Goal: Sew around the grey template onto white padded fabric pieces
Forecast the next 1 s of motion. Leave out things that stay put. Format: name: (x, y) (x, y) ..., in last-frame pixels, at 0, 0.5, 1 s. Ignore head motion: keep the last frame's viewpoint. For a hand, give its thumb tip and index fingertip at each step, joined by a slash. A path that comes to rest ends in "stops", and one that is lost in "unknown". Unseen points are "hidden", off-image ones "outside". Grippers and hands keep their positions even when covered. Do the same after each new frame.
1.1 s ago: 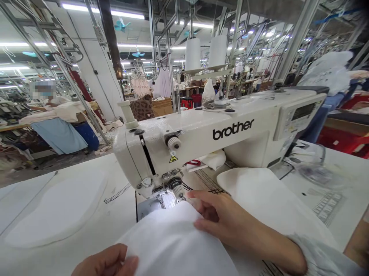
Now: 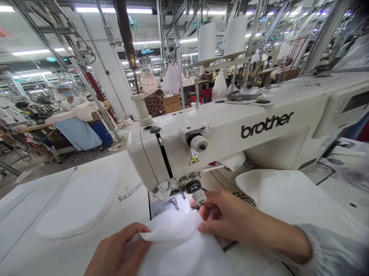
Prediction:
white padded fabric piece: (179, 247) (176, 241) (162, 258)
right hand: (201, 227)/(193, 214) (203, 223)/(188, 209) (190, 246)/(189, 244)

